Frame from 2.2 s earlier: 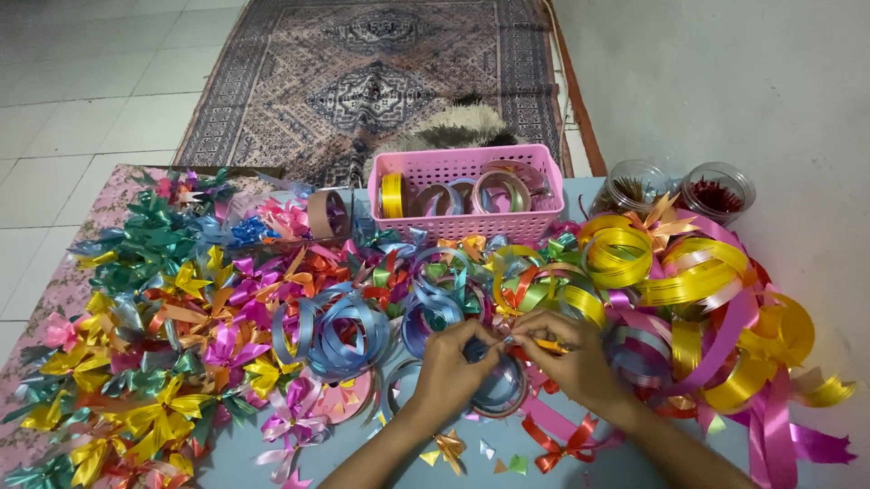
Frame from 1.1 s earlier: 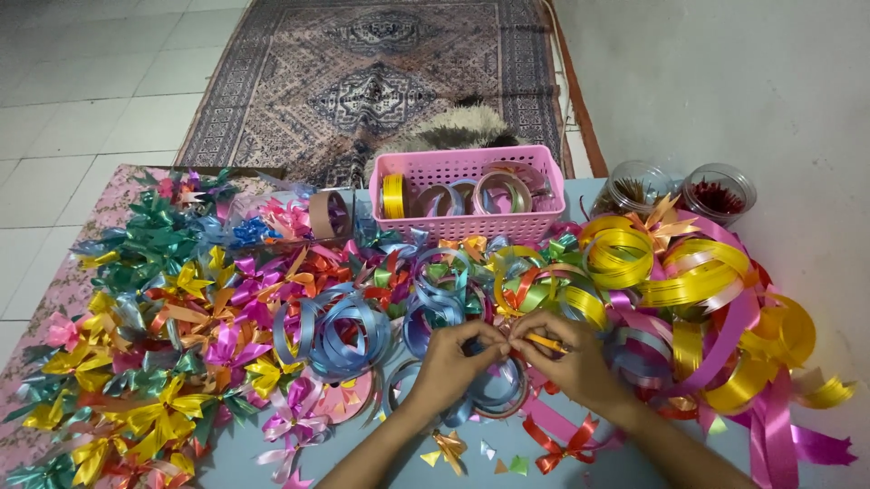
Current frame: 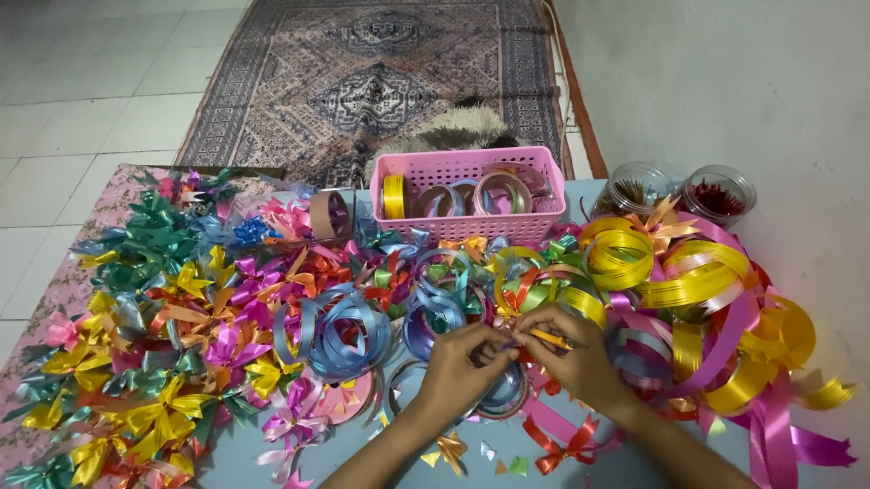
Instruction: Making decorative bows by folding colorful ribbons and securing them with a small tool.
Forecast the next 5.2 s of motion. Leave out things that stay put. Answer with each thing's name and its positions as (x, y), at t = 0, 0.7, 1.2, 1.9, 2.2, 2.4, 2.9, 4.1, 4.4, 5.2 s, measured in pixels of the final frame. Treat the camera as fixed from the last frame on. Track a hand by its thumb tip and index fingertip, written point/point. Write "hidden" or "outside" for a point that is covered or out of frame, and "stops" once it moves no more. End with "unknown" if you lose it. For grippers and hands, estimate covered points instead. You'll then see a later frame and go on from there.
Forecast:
orange thread snips: (549, 338) (526, 349) (510, 342) (502, 351) (502, 351) (503, 350) (509, 344) (549, 380) (537, 393) (596, 328)
light blue ribbon strip: (495, 361) (473, 377) (470, 364) (472, 364) (472, 364) (472, 364) (468, 364) (509, 328) (496, 323) (456, 288)
left hand: (512, 357)/(509, 348) (494, 336)/(495, 335) (476, 323)/(477, 326) (479, 324)/(480, 328) (479, 322)/(478, 328) (479, 323)/(478, 328) (483, 325)/(485, 319) (502, 349)/(501, 332) (495, 348)/(494, 346) (330, 275)/(335, 269)
right hand: (520, 343)/(521, 329) (536, 364)/(508, 316) (509, 368)/(502, 334) (506, 383)/(497, 342) (505, 380)/(493, 340) (507, 378)/(495, 343) (522, 359)/(493, 324) (523, 359)/(526, 356) (507, 378)/(520, 364) (565, 297)/(557, 291)

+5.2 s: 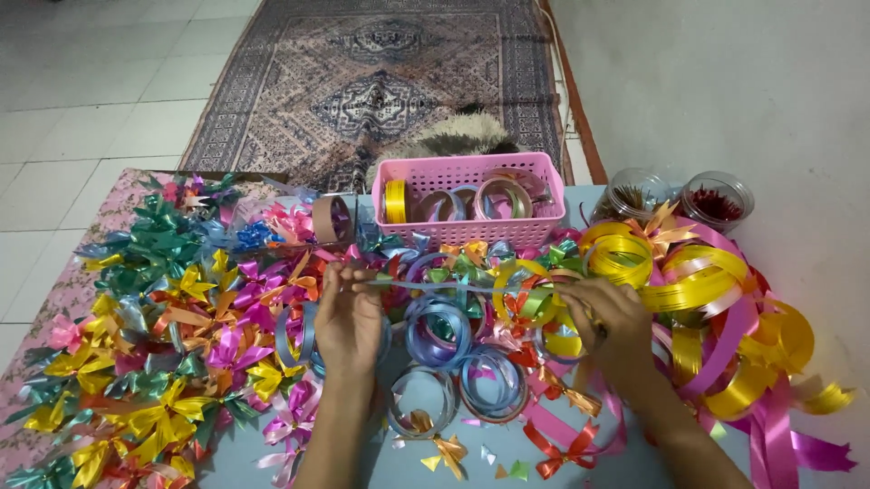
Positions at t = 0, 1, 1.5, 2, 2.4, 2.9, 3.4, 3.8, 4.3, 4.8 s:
orange thread snips: (595, 326) (582, 331) (549, 350) (552, 346) stops
light blue ribbon strip: (455, 287) (476, 389) (500, 400) (489, 401) (473, 394) (480, 388) (473, 384) (469, 387) (476, 391) (495, 367)
left hand: (330, 274)/(335, 268) (423, 285)/(429, 278) (504, 355)/(509, 350) (504, 354)/(512, 346) (505, 353)/(512, 346) (504, 354)/(510, 345) (502, 352)/(502, 350) (500, 359)/(500, 357) stops
right hand: (564, 295)/(556, 290) (540, 330)/(534, 322) (514, 361)/(514, 330) (517, 359)/(518, 337) (522, 351)/(521, 340) (521, 355)/(523, 344) (526, 360)/(519, 338) (524, 367)/(518, 356) (521, 359)/(516, 349) (522, 358)/(522, 347)

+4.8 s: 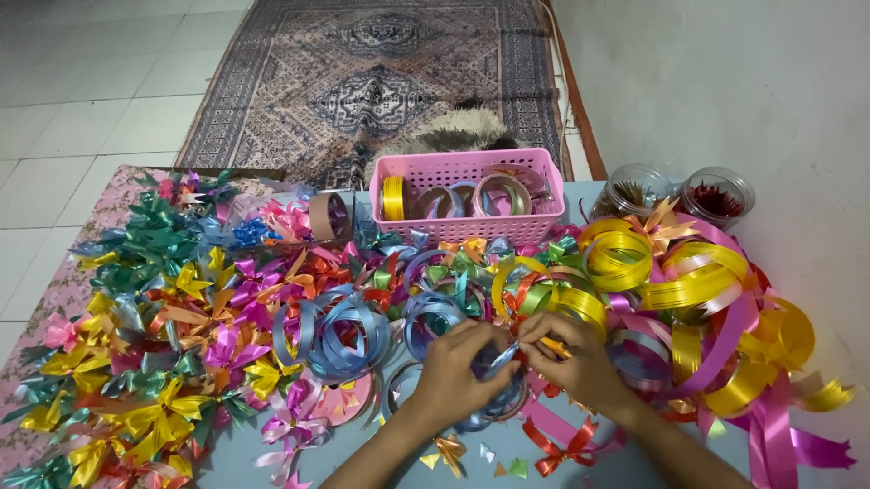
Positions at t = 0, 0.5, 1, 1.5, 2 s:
light blue ribbon strip: (495, 367) (490, 380) (487, 383) (478, 377) (489, 370)
left hand: (504, 363)/(502, 356) (502, 355)/(487, 347) (507, 356)/(511, 350) (502, 353)/(504, 347) (502, 352)/(504, 346)

